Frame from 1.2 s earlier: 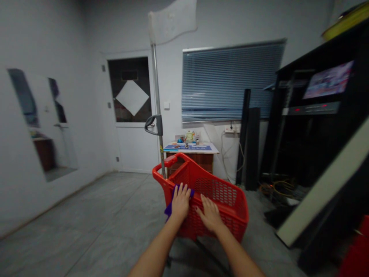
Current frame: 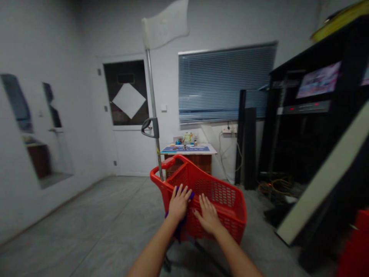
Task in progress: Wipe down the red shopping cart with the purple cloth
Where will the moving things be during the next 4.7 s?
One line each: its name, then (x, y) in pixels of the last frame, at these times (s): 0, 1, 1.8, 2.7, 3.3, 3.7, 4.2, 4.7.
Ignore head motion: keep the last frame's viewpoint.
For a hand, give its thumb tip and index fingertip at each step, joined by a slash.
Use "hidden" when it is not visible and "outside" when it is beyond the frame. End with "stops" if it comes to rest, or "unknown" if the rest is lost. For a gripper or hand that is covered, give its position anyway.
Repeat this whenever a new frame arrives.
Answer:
purple cloth: (181, 213) (183, 210) (186, 212) (189, 213) (191, 218) (194, 219) stops
left hand: (191, 199)/(193, 190) (193, 199)/(195, 193) (192, 199)/(194, 194) (195, 203)/(197, 196) (197, 202)/(199, 197) (199, 203)/(200, 198) stops

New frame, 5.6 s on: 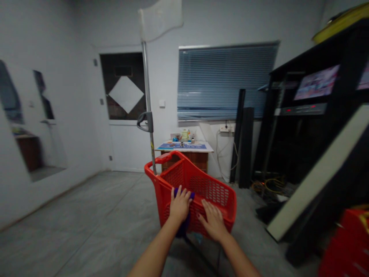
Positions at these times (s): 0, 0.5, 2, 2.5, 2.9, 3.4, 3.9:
purple cloth: (183, 213) (185, 208) (189, 210) (192, 214) (191, 214) (189, 214) (187, 214)
left hand: (192, 199)/(193, 193) (195, 199)/(195, 194) (197, 201)/(199, 195) (200, 204)/(202, 196) (198, 201)/(200, 196) stops
right hand: (198, 213)/(201, 201) (202, 216)/(205, 202) (198, 213)/(202, 200) (201, 216)/(207, 202) (198, 217)/(204, 202) (198, 216)/(203, 203) (201, 222)/(206, 205)

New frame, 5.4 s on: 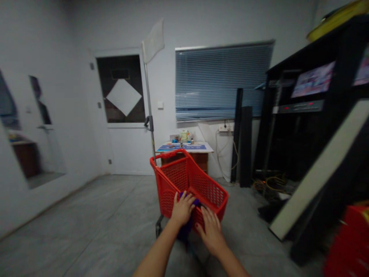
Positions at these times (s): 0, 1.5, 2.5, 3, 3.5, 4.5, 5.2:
red shopping cart: (189, 192) (188, 192) (186, 192) (184, 192) (183, 192) (182, 192) (179, 192)
purple cloth: (186, 215) (183, 216) (181, 220) (175, 221) (172, 222) (172, 225) (166, 226)
left hand: (194, 205)/(197, 198) (191, 207)/(194, 200) (194, 210)/(195, 205) (185, 208)/(186, 203) (182, 209)/(184, 202) (180, 213)/(183, 206) (177, 216)/(179, 212)
right hand: (197, 223)/(202, 209) (198, 225)/(203, 208) (191, 227)/(196, 210) (191, 225)/(192, 209) (185, 227)/(189, 209) (191, 221)/(192, 207) (181, 221)/(186, 207)

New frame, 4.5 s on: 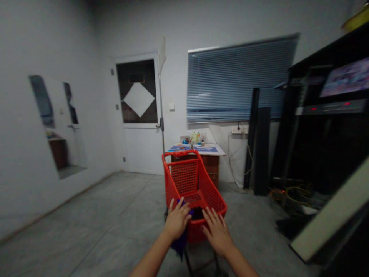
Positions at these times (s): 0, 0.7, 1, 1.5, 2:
purple cloth: (181, 227) (175, 227) (176, 227) (169, 230) (172, 234)
left hand: (190, 216)/(192, 209) (187, 218)/(189, 214) (184, 217)/(186, 214) (177, 214)/(180, 210) (178, 216)/(180, 211)
right hand: (200, 226)/(202, 210) (190, 224)/(195, 210) (190, 222)/(193, 209) (187, 221)/(189, 208) (187, 220)/(190, 208)

